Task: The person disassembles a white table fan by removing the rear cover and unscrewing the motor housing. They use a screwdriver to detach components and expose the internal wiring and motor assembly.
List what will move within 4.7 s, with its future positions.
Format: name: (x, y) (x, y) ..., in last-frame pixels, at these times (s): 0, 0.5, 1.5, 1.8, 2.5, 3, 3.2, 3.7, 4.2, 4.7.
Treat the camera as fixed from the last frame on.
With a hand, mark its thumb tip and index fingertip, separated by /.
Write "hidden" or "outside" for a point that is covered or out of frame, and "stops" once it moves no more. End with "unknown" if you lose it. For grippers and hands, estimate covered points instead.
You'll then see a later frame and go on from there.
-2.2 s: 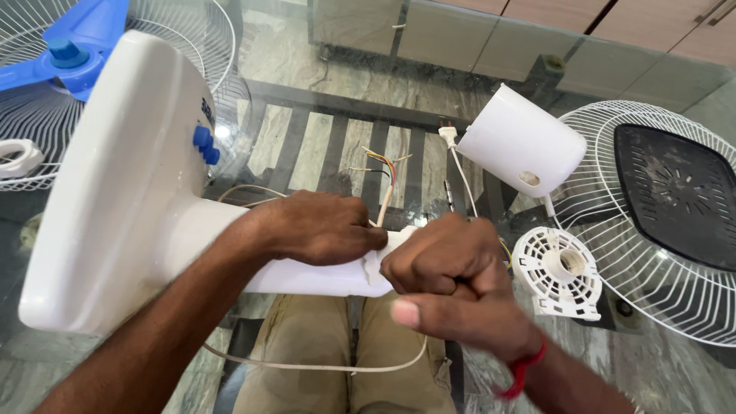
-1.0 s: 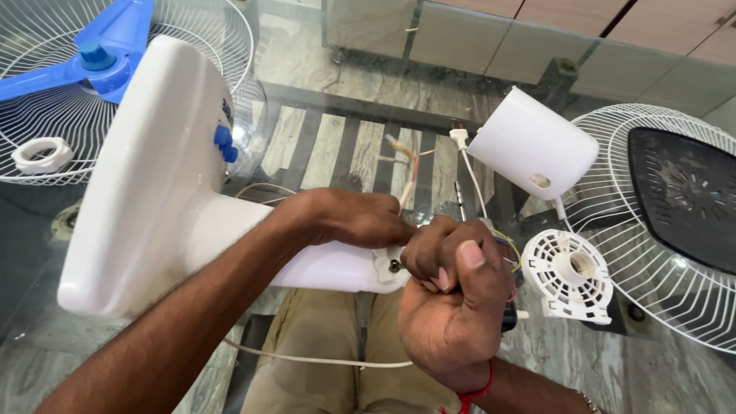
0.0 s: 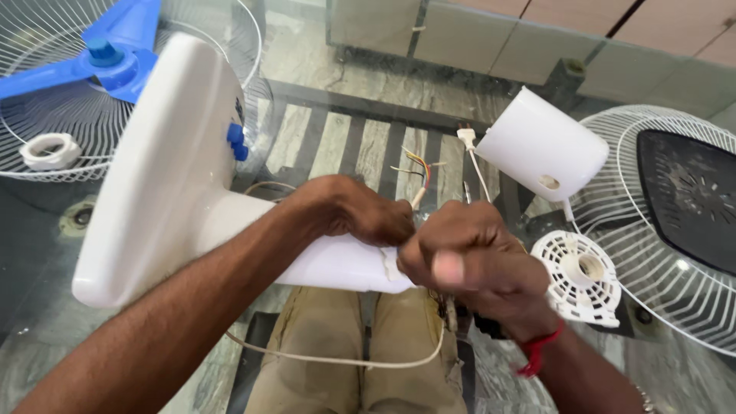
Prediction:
green screwdriver: (420, 266) (419, 270) (471, 267) (476, 268) (486, 271) (469, 253) (462, 245) (429, 251) (467, 258) (472, 241)
left hand: (407, 245)/(400, 233) (421, 229)/(405, 250) (421, 221)/(402, 238) (396, 219)/(393, 199) (380, 281)/(359, 258) (388, 287)/(360, 259) (386, 283)/(361, 260) stops
right hand: (453, 260)/(481, 278) (500, 280)/(454, 306) (451, 291)/(496, 279) (482, 246)/(438, 267) (428, 245)/(471, 294) (435, 295)/(497, 256) (439, 289)/(493, 247) (520, 228)/(473, 244) (407, 232)/(463, 279) (427, 276)/(497, 252)

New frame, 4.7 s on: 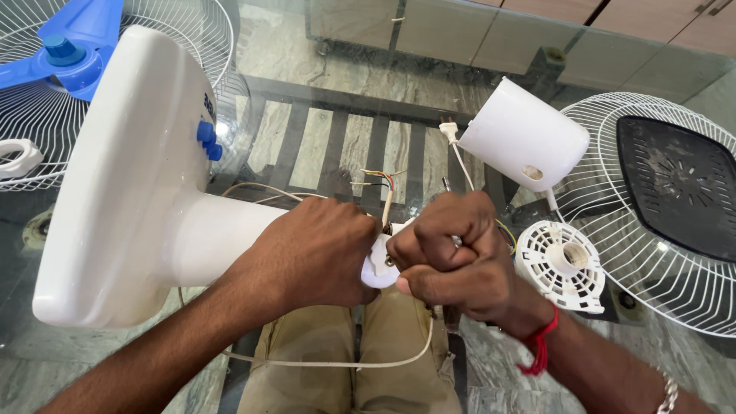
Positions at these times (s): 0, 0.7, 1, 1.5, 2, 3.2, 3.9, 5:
green screwdriver: (453, 243) (422, 256) (408, 263) (453, 269) (433, 244) (472, 274) hidden (476, 282)
left hand: (366, 287)/(338, 261) (359, 286)/(341, 260) (365, 291)/(340, 259) (361, 287)/(343, 262) (367, 288)/(342, 266) (357, 282)/(342, 260) (372, 288)/(346, 260) (352, 288)/(353, 255)
right hand: (408, 281)/(480, 253) (430, 238)/(401, 254) (493, 247)/(453, 270) (387, 253)/(454, 293) (422, 316)/(472, 244) (407, 264)/(471, 298) (443, 262)/(468, 258) (400, 240)/(457, 302)

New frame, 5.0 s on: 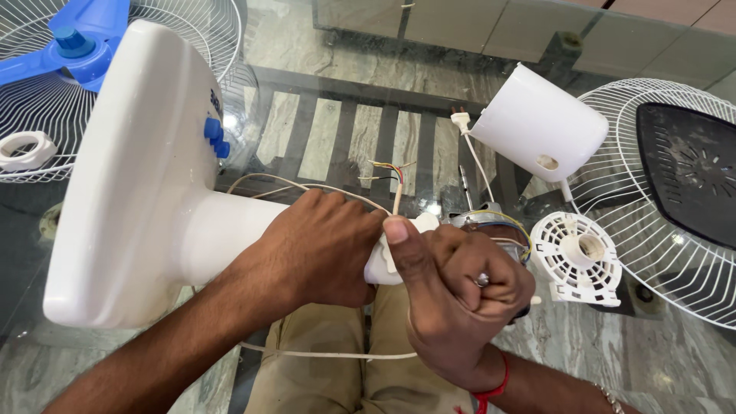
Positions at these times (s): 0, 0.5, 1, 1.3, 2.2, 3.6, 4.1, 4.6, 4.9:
green screwdriver: (478, 278) (476, 250) (447, 234) hidden hidden (439, 234) (416, 262) (414, 257) (413, 256)
right hand: (401, 234)/(459, 298) (402, 265)/(487, 270) (418, 302)/(477, 236) (464, 217)/(424, 241) (403, 222)/(468, 278) (465, 198)/(419, 254) (464, 288)/(461, 293) (502, 237)/(468, 276) (498, 239)/(443, 266)

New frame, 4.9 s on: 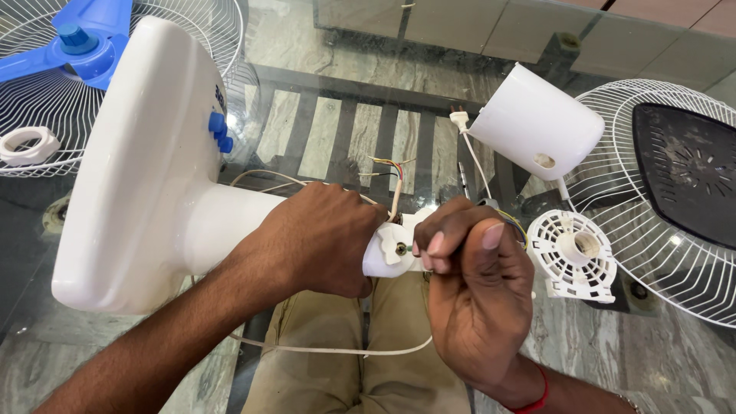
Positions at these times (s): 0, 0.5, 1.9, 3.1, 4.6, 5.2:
green screwdriver: (414, 248) (483, 275) (426, 237) (479, 243) (482, 257) (478, 239)
right hand: (497, 232)/(444, 259) (408, 248)/(472, 291) (518, 208)/(475, 228) (406, 247)/(472, 266) (413, 263)/(464, 277) (404, 263)/(492, 251)

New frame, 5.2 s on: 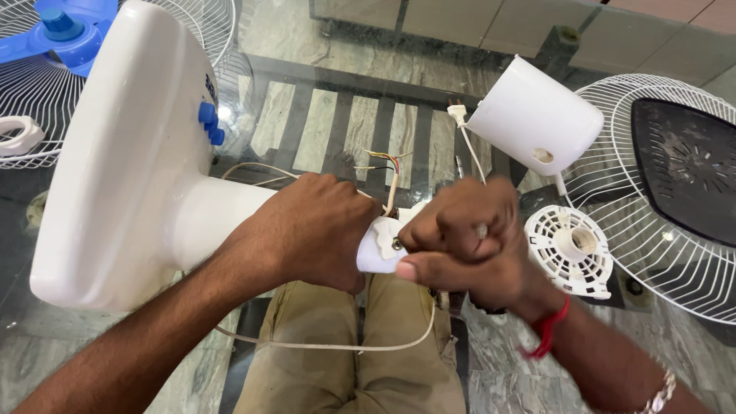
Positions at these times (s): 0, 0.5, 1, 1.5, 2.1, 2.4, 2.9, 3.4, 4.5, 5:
green screwdriver: (477, 232) (459, 222) (416, 238) hidden hidden hidden (427, 221) hidden (413, 237) (472, 238)
right hand: (401, 257)/(491, 245) (470, 212)/(463, 246) (501, 212)/(463, 241) (398, 198)/(459, 266) (406, 262)/(502, 230) (433, 281)/(503, 226) (470, 170)/(440, 200) (450, 240)/(411, 240) (495, 183)/(465, 236) (399, 224)/(466, 266)

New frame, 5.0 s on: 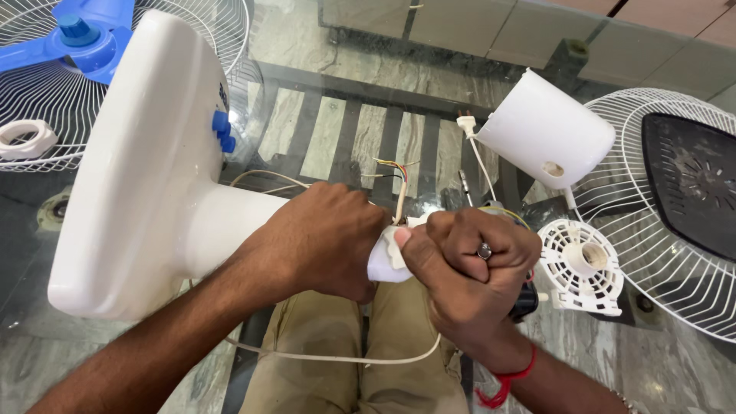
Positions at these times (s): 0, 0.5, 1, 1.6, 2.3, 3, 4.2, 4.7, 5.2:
green screwdriver: (481, 251) (480, 229) (444, 245) (451, 252) (470, 262) (472, 264) (463, 243) (491, 292) (493, 292)
white table fan base with blue knobs: (163, 183) (159, 182) (163, 177) (163, 177) (155, 170) (162, 175) (157, 164) (162, 164) (168, 167)
left hand: (357, 289)/(347, 251) (350, 285)/(342, 258) (424, 302)/(426, 147) (438, 274)/(463, 234) (443, 278)/(518, 263) (456, 278)/(504, 262) (380, 319)/(412, 199) (353, 282)/(355, 229) (348, 276)/(346, 239)
right hand: (408, 235)/(475, 278) (425, 278)/(504, 233) (457, 232)/(432, 249) (504, 280)/(510, 199) (416, 288)/(402, 232) (435, 299)/(400, 224) (512, 249)/(479, 231) (436, 309)/(473, 298) (415, 261)/(470, 302)

